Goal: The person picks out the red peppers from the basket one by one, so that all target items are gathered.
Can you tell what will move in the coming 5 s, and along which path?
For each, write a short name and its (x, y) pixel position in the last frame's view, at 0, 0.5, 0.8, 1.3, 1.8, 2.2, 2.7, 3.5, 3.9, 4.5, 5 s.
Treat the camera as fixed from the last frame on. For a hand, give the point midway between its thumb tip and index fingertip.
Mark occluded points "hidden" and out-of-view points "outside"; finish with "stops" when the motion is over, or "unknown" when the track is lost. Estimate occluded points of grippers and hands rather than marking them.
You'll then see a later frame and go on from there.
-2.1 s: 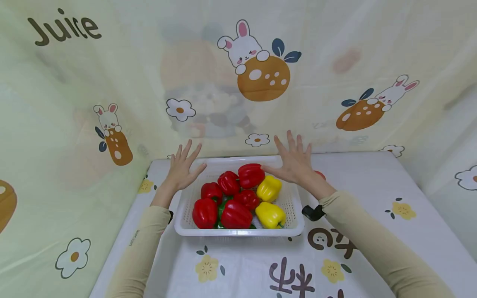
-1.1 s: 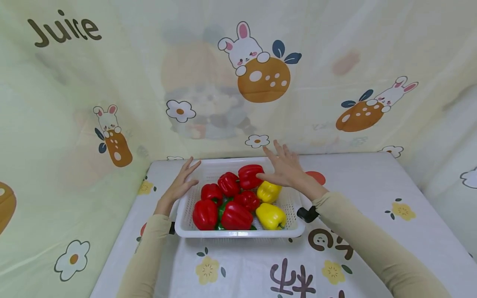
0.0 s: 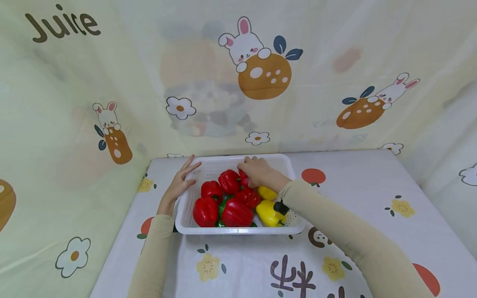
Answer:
red bell pepper: (245, 175) (245, 175) (249, 170) (259, 163) (281, 145) (297, 142) (309, 152) (321, 165) stops
right hand: (251, 176) (252, 175) (253, 170) (265, 162) (287, 145) (303, 141) (315, 150) (327, 163) (328, 162) (323, 157) (303, 156)

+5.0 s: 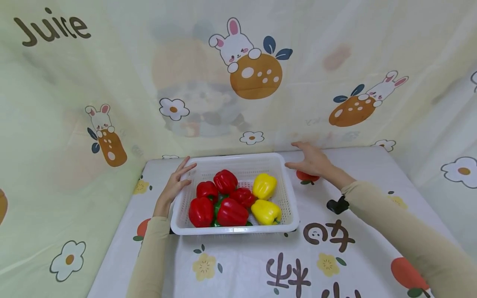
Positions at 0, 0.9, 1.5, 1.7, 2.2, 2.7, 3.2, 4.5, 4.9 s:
red bell pepper: (232, 213) (232, 213) (232, 213) (232, 212) (232, 213) (230, 210) (231, 205) (246, 176) (254, 175)
right hand: (296, 155) (242, 184) (229, 201) (229, 201) (229, 206) (231, 203) (235, 197) (256, 174) (262, 171)

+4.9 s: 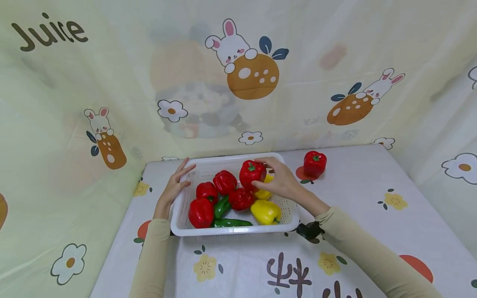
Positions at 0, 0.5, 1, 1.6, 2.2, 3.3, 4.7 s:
red bell pepper: (253, 175) (264, 169) (274, 164) (287, 159) (303, 162) (317, 176) (319, 183)
right hand: (261, 171) (272, 166) (283, 162) (296, 156) (312, 157) (324, 172) (324, 177)

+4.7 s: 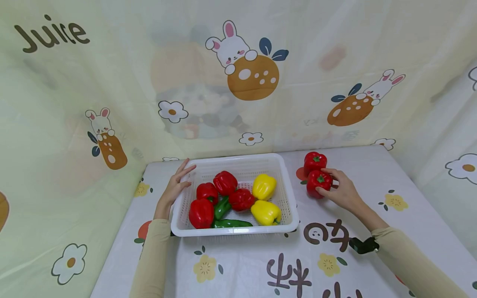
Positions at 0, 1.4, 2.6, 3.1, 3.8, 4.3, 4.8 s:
right hand: (324, 178) (328, 170) (268, 173) (247, 181) (235, 183) (237, 192) (241, 195)

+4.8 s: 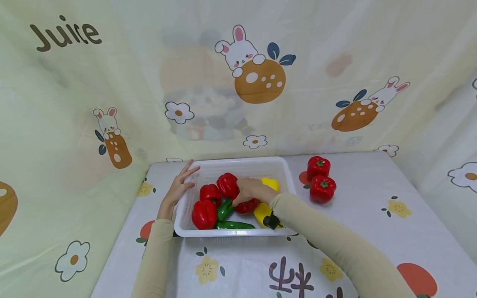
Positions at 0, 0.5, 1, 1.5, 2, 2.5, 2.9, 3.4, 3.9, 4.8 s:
red bell pepper: (246, 204) (246, 200) (243, 193) (246, 187) (252, 184) (268, 176) (285, 174) (307, 179) (316, 189) (324, 207)
right hand: (244, 197) (244, 192) (248, 187) (252, 183) (259, 179) (275, 175) (293, 174) (316, 178) (324, 188) (331, 207)

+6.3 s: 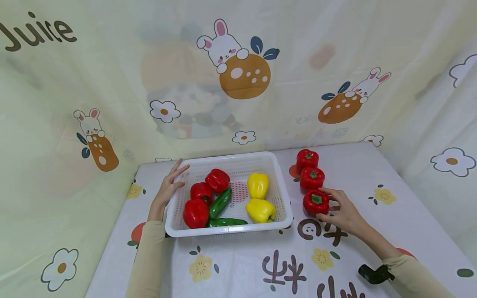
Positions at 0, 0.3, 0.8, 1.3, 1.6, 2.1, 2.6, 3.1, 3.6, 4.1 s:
right hand: (323, 200) (324, 200) (325, 193) (317, 180) (305, 177) (285, 175) (278, 176) (271, 179) (259, 182) (245, 189)

